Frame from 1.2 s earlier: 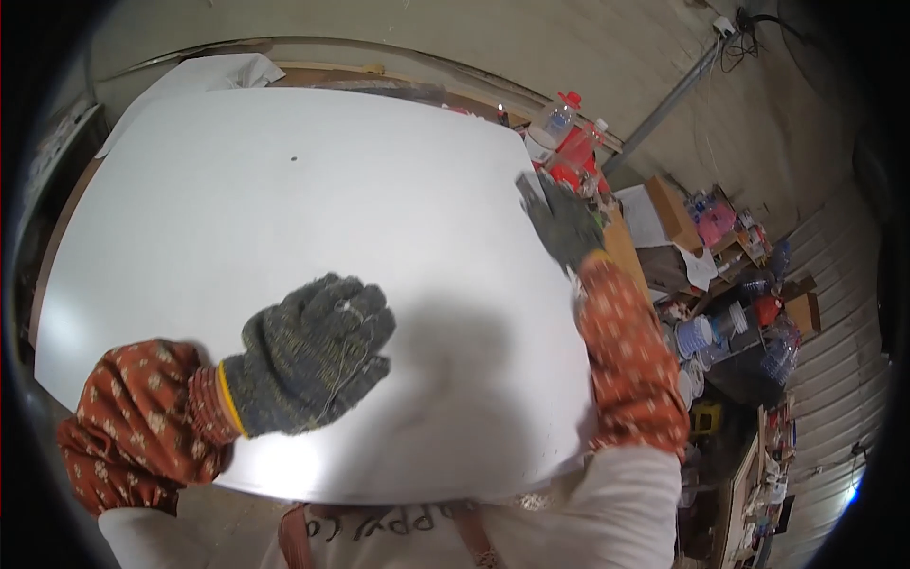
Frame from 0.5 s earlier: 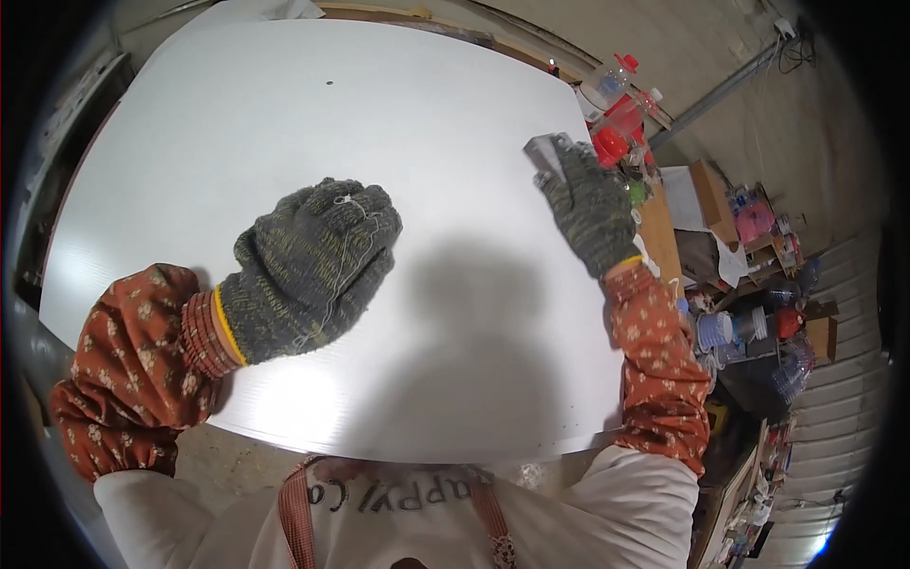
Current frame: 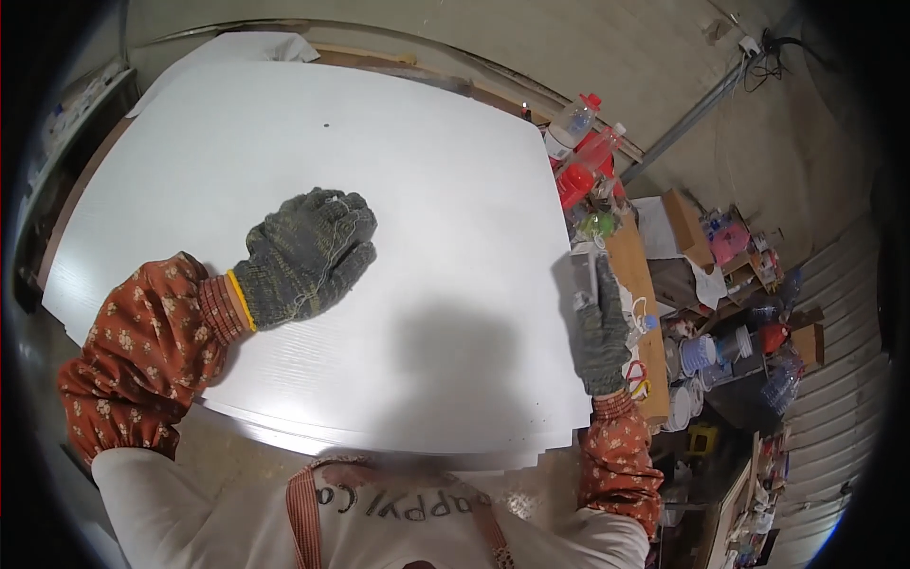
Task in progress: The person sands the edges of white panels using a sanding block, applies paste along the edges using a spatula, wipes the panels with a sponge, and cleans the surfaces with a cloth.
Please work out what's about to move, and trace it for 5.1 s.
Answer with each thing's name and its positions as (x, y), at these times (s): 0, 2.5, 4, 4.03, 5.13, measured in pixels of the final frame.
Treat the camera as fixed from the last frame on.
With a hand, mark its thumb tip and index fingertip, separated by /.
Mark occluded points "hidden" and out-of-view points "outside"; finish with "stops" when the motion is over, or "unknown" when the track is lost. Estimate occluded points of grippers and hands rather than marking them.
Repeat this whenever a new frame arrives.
large white panel: (348, 192) (258, 389) (182, 330) (189, 329) (250, 274)
gray sanding block: (584, 275) (545, 290) (199, 466) (202, 467) (272, 532)
left hand: (355, 253)/(368, 229) (132, 506)/(117, 482) (79, 413)/(71, 388) (77, 412)/(70, 388) (68, 388)/(65, 364)
right hand: (581, 295)/(600, 262) (558, 311)/(571, 266) (299, 523)/(276, 505) (299, 517)/(270, 501) (300, 549)/(280, 530)

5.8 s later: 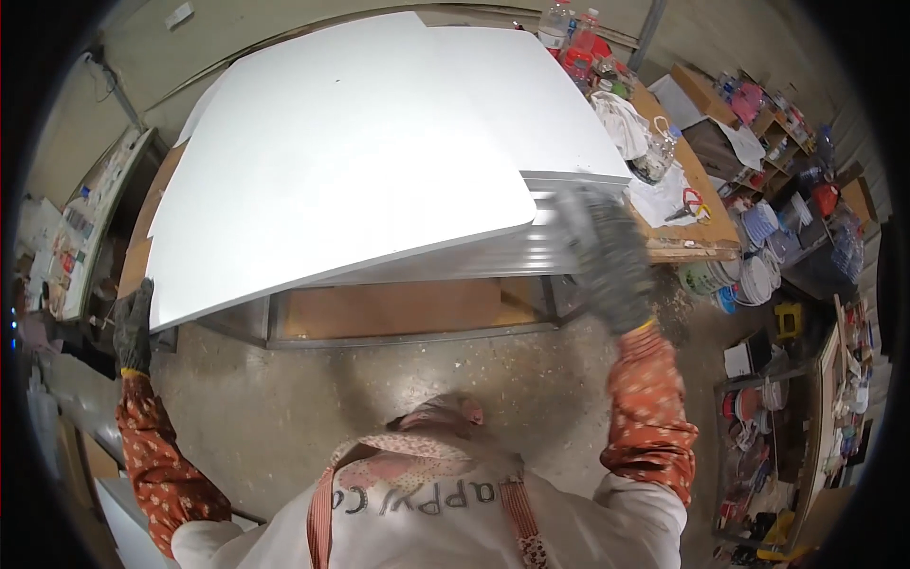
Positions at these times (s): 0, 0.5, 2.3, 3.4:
large white panel: (327, 149) (328, 143) (220, 208) (302, 205)
gray sanding block: (574, 220) (551, 167) (445, 51) (669, 208)
left hand: (148, 297)/(147, 287) (419, 212)/(432, 174) (181, 377)/(168, 376) (173, 262)/(184, 259)
right hand: (549, 237)/(547, 204) (554, 196)/(565, 150) (442, 52)/(424, 35) (649, 231)/(650, 197)

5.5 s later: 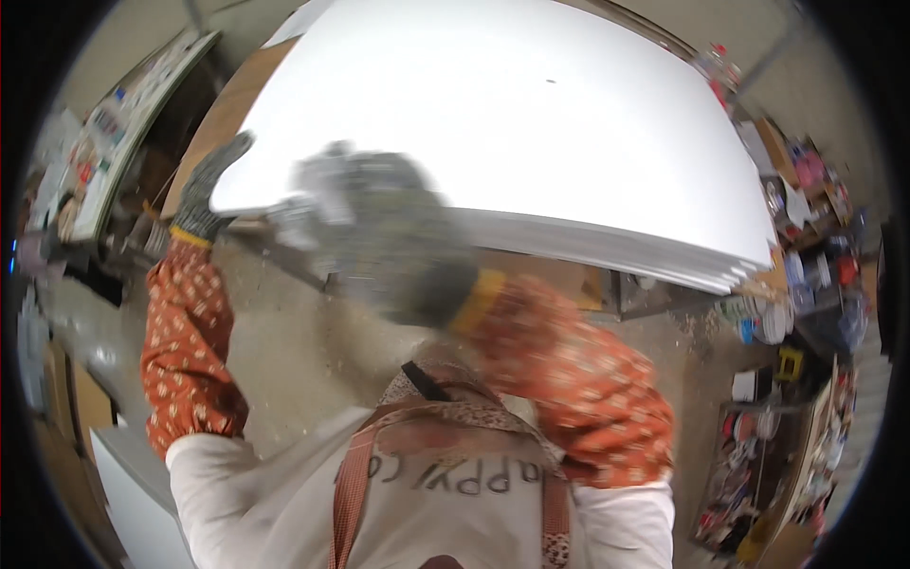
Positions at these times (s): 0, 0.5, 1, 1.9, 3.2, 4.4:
large white panel: (505, 114) (544, 131) (657, 137) (665, 151) (569, 157) (570, 152)
gray sanding block: (316, 196) (681, 218) (643, 213) (766, 270) (555, 326) (467, 387)
left hand: (250, 186)/(245, 143) (267, 127)/(289, 106) (600, 211)/(640, 175) (622, 214)/(660, 204) (445, 194)/(492, 157) (419, 187)/(451, 149)
right hand: (368, 242)/(340, 209) (664, 249)/(677, 207) (666, 233)/(683, 210) (752, 276)/(770, 252) (566, 362)/(553, 314) (526, 412)/(494, 340)

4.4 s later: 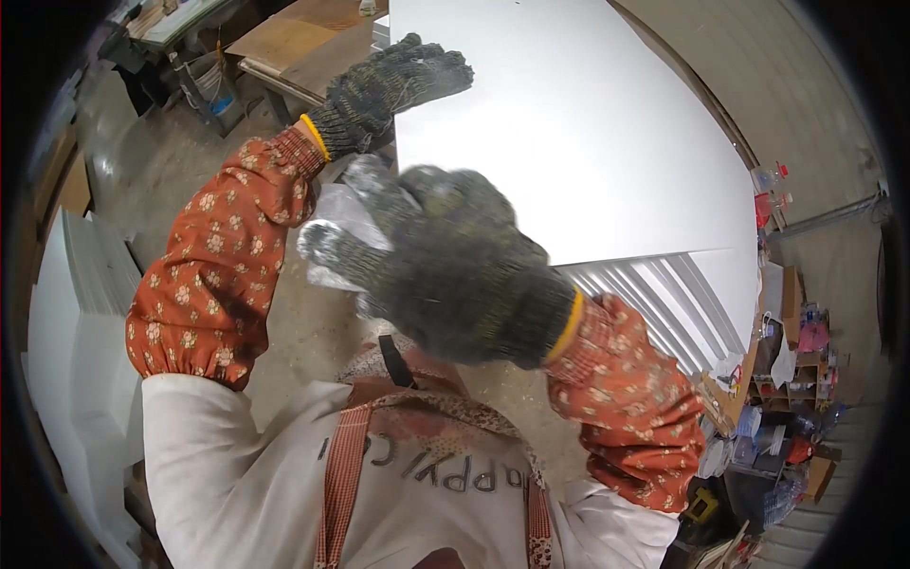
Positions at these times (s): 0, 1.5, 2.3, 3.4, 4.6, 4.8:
large white panel: (569, 128) (538, 91) (577, 96) (588, 78) (561, 107) (580, 124)
gray sanding block: (348, 228) (525, 210) (553, 213) (689, 230) (685, 303) (407, 163)
left hand: (426, 92)/(467, 73) (409, 95)/(443, 68) (451, 201)/(493, 157) (298, 114)/(342, 74) (348, 89)/(374, 73) (340, 83)/(366, 68)
right hand: (386, 294)/(397, 206) (532, 256)/(538, 204) (546, 253)/(573, 202) (667, 230)/(690, 207) (674, 316)/(702, 290) (414, 201)/(407, 156)

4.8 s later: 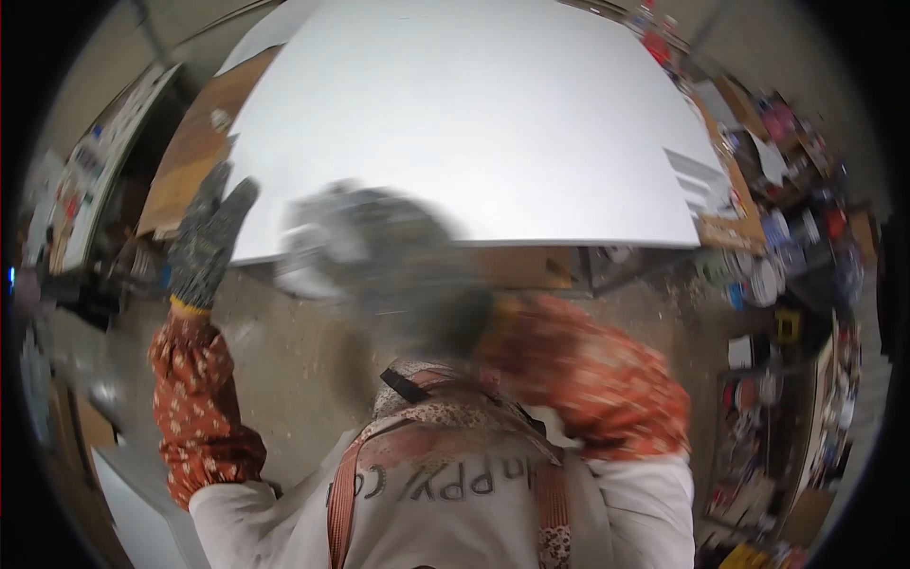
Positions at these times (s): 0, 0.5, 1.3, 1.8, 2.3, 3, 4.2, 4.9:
large white panel: (441, 92) (462, 109) (544, 95) (563, 102) (569, 102) (559, 109) (443, 119) (421, 111)
gray sanding block: (320, 242) (587, 206) (691, 220) (694, 206) (674, 221) (631, 128) (480, 282) (394, 226)
left hand: (232, 211)/(241, 184) (232, 192)/(241, 161) (552, 203)/(590, 157) (556, 205)/(595, 167) (546, 201)/(593, 166) (521, 221)/(551, 192) (337, 203)/(348, 165) (330, 214)/(349, 160)
right hand: (348, 265)/(315, 238) (565, 231)/(567, 197) (712, 238)/(698, 205) (670, 230)/(693, 194) (664, 246)/(685, 209) (633, 145)/(622, 126) (541, 302)/(509, 273) (433, 260)/(392, 211)

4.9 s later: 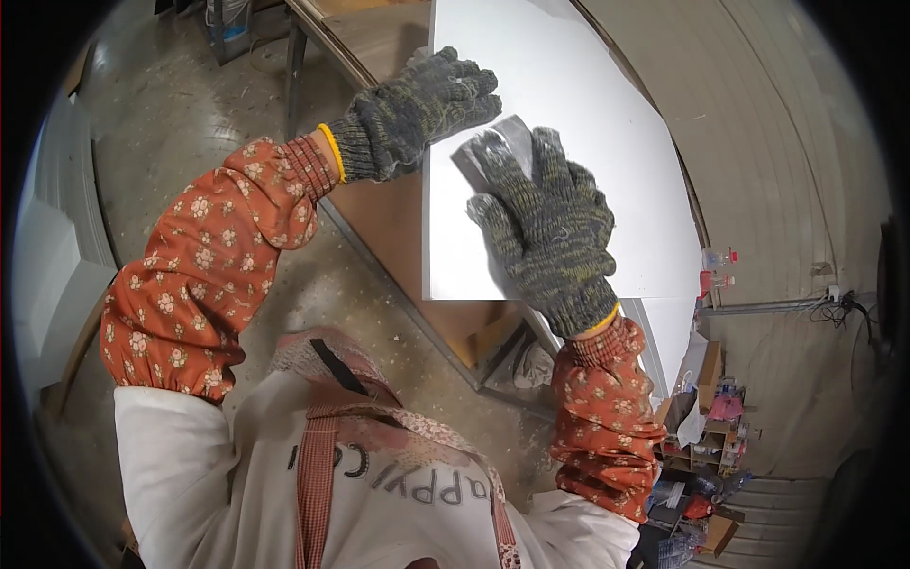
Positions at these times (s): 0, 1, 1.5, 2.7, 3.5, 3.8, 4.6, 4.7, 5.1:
large white panel: (569, 135) (547, 130) (569, 142) (563, 138) (546, 146) (547, 153) (556, 172) (570, 160) (590, 160)
gray sanding block: (496, 158) (499, 210) (531, 229) (512, 215) (587, 242) (543, 251) (628, 266) (633, 267) (508, 200)
left hand: (449, 112)/(497, 105) (444, 98)/(476, 85) (452, 103)/(485, 94) (442, 106)/(489, 92) (442, 129)/(480, 94) (435, 127)/(472, 90) (416, 174)/(443, 135) (470, 262)/(504, 210) (439, 177)/(485, 164)
right hand: (489, 204)/(506, 150) (495, 289)/(497, 215) (514, 273)/(505, 210) (496, 236)/(496, 182) (548, 258)/(560, 221) (516, 286)/(541, 240) (612, 271)/(636, 253) (615, 271)/(640, 254) (523, 248)/(550, 214)

